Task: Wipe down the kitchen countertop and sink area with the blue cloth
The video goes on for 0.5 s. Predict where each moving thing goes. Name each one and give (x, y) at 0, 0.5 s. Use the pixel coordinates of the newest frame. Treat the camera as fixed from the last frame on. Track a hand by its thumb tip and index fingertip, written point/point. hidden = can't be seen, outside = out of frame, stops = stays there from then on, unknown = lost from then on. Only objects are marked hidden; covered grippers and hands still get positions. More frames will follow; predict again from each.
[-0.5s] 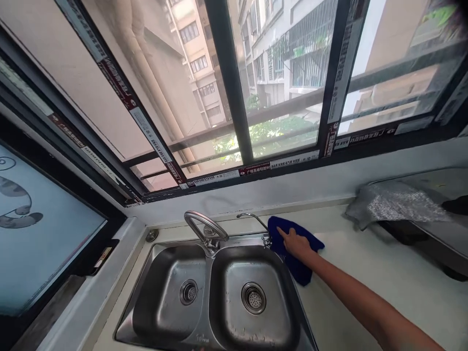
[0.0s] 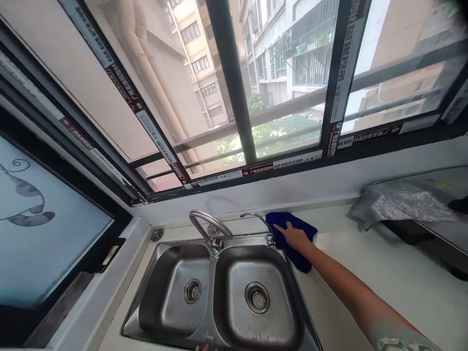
blue cloth: (292, 239) (310, 286)
right hand: (286, 236)/(275, 224) (303, 280)/(290, 270)

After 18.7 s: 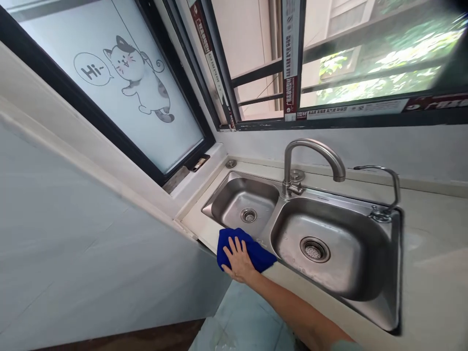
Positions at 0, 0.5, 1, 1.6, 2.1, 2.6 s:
blue cloth: (242, 252) (254, 249) (356, 318) outside outside (441, 209)
right hand: (221, 268)/(224, 248) (241, 245)/(243, 236) (346, 311)/(337, 293) (434, 308)/(446, 286) (427, 206)/(434, 194) (415, 208)/(404, 193)

